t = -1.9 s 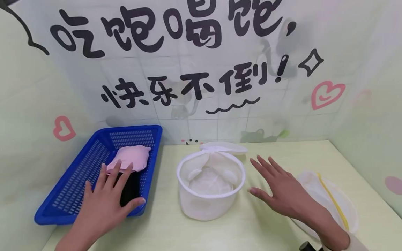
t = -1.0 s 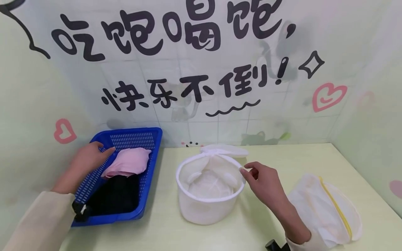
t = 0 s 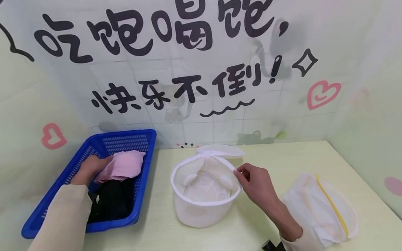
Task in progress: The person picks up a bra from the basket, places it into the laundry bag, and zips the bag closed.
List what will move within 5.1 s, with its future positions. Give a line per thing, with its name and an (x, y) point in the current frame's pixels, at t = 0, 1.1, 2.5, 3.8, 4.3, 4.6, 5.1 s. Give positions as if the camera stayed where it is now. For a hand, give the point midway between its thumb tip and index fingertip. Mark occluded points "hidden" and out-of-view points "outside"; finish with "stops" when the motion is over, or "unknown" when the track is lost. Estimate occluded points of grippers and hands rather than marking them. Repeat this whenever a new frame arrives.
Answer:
pink bra: (122, 165) (126, 165) (128, 161) (126, 146) (139, 142) (145, 140) (162, 142)
left hand: (99, 157) (107, 165) (110, 155) (109, 140) (121, 134) (124, 131) (145, 133)

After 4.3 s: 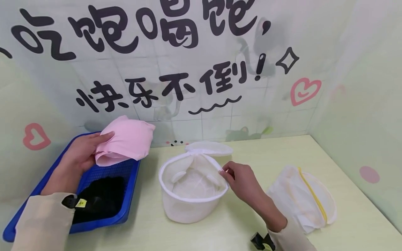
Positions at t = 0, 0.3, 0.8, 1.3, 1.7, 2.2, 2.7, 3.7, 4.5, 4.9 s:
pink bra: (126, 140) (132, 138) (149, 139) (166, 146) (177, 154) (183, 164) (189, 173) (194, 185) (195, 197) (194, 196)
round white mesh laundry bag with lid: (194, 186) (194, 186) (193, 186) (193, 187) (193, 189) (194, 193) (194, 193) (193, 194) (191, 199) (194, 199)
left hand: (107, 133) (111, 129) (132, 131) (150, 137) (164, 146) (173, 155) (181, 167) (184, 180) (190, 190) (190, 183)
right hand: (216, 174) (216, 173) (215, 172) (215, 172) (216, 171) (217, 170) (218, 169) stops

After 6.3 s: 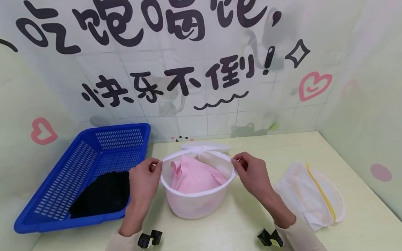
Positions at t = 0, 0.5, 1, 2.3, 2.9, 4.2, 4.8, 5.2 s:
right hand: (227, 161) (227, 151) (216, 146) (214, 153) (217, 149) (223, 136) stops

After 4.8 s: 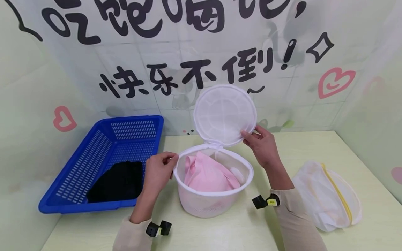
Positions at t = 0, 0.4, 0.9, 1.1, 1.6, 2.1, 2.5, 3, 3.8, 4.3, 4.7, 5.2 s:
left hand: (173, 157) (173, 156) (173, 156) (173, 156) (172, 157) (175, 154) (178, 159) (177, 160) (181, 159) (184, 159) stops
right hand: (237, 129) (237, 128) (235, 129) (234, 131) (230, 138) (227, 144) (229, 150) (228, 159) (227, 171) (226, 148) (219, 150) (224, 153)

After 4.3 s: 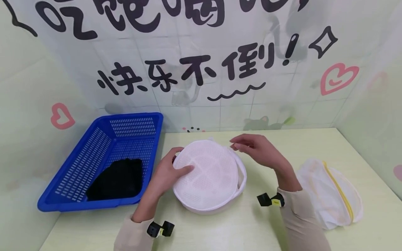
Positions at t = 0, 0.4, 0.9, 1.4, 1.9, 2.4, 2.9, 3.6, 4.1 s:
round white mesh laundry bag with lid: (209, 177) (208, 177) (208, 177) (210, 182) (212, 185) stops

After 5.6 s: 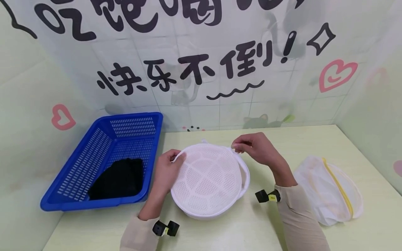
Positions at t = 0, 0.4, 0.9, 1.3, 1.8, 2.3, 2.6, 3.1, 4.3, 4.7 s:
left hand: (180, 154) (180, 154) (177, 153) (176, 153) (174, 152) (172, 152) stops

